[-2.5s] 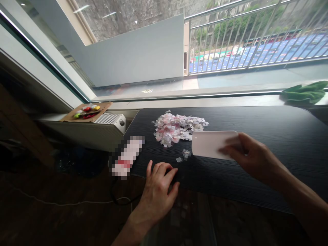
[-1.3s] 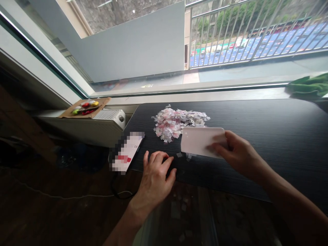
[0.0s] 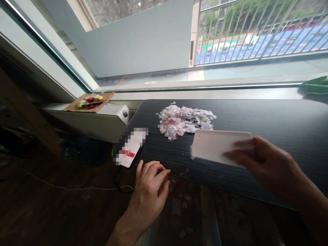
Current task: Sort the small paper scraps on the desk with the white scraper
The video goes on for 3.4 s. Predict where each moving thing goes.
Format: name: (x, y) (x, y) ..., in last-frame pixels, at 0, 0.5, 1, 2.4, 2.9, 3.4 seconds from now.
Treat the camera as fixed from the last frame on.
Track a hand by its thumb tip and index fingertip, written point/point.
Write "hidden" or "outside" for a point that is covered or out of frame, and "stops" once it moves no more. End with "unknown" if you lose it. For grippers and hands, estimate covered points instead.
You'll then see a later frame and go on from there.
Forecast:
white plastic scraper: (222, 148) (234, 145) (287, 164) (253, 152) (231, 145) hidden
left hand: (163, 179)/(171, 173) (182, 169)/(189, 161) (181, 170)/(187, 164) (186, 173)/(192, 165) (181, 171)/(187, 163) (177, 174)/(184, 166)
right hand: (229, 153)/(231, 149) (241, 149)/(244, 148) (308, 165)/(301, 164) (268, 160)/(267, 157) (239, 151)/(239, 148) unknown

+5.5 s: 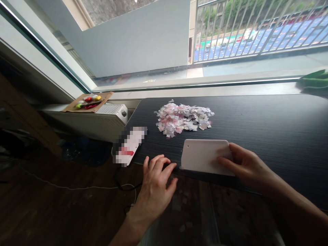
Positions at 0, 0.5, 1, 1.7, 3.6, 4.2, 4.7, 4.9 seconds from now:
white plastic scraper: (206, 156) (206, 160) (211, 146) (219, 127) (264, 151) (247, 155) (260, 157) (259, 162)
left hand: (170, 176)/(176, 166) (173, 177)/(180, 170) (170, 176)/(175, 172) (169, 172)/(174, 165) (210, 183)/(219, 170) (203, 180)/(211, 172) (210, 183)/(215, 170) (213, 186)/(219, 173)

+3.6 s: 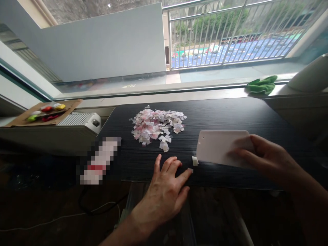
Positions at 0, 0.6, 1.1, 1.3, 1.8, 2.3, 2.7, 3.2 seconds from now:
white plastic scraper: (224, 148) (214, 153) (223, 153) (223, 158) (228, 162) (218, 158) (219, 162) (197, 133)
left hand: (185, 185)/(192, 171) (178, 184)/(185, 175) (185, 186)/(189, 171) (188, 188)/(193, 173) (193, 197)/(199, 181) (188, 196)/(194, 183) (184, 192)/(190, 182) (174, 183)/(178, 171)
right hand: (235, 149)/(233, 148) (224, 151)/(222, 150) (232, 153)/(228, 150) (232, 156)/(228, 153) (239, 160)/(234, 156) (228, 158)/(225, 155) (232, 160)/(227, 155) (204, 135)/(206, 133)

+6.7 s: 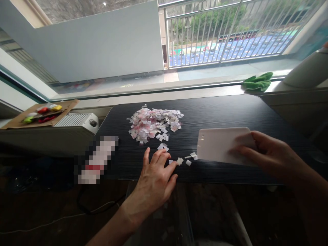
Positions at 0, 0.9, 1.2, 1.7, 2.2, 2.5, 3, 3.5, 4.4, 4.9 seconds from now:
white plastic scraper: (225, 146) (224, 154) (229, 159) (220, 151) (205, 146) (208, 151) (213, 148) (214, 154) (207, 154) (205, 143)
left hand: (174, 173)/(179, 164) (152, 158)/(155, 152) (153, 153)/(155, 148) stops
right hand: (234, 147)/(231, 144) (233, 153)/(229, 149) (239, 159)/(236, 152) (231, 157)/(230, 148) (213, 149)/(212, 142) (217, 154)/(213, 146) (221, 151)/(219, 144) (224, 156)/(220, 148) (218, 159)/(216, 149) (215, 149)/(217, 144)

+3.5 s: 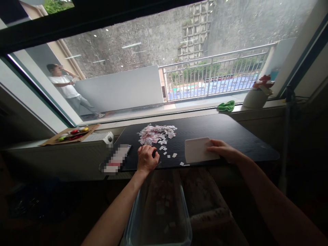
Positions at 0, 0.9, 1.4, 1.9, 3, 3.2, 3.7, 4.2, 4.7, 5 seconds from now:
white plastic scraper: (199, 150) (194, 149) (192, 143) (199, 142) (199, 151) (199, 150) (200, 150) (185, 145) (178, 142) (178, 145)
right hand: (205, 150)/(203, 146) (199, 149)/(199, 145) (198, 145)/(200, 143) (205, 144)/(207, 142) (206, 150)/(203, 148) (206, 150)/(202, 146) (207, 150)/(204, 146) (191, 146)/(192, 143) (185, 143)/(185, 140) (186, 146)/(187, 143)

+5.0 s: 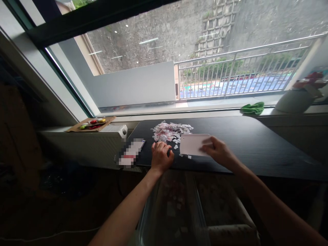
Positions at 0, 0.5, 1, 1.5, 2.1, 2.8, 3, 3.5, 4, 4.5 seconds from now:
white plastic scraper: (195, 145) (210, 145) (217, 144) (216, 145) (212, 150) (217, 151) (205, 143) (216, 150) (204, 140) (202, 138)
right hand: (205, 147)/(206, 144) (216, 145)/(217, 144) (222, 146)/(222, 143) (221, 146)/(220, 142) (221, 150)/(218, 145) (225, 151)/(221, 146) (214, 146)/(213, 141) (224, 151)/(221, 147) (211, 142)/(210, 137) (207, 138)/(208, 136)

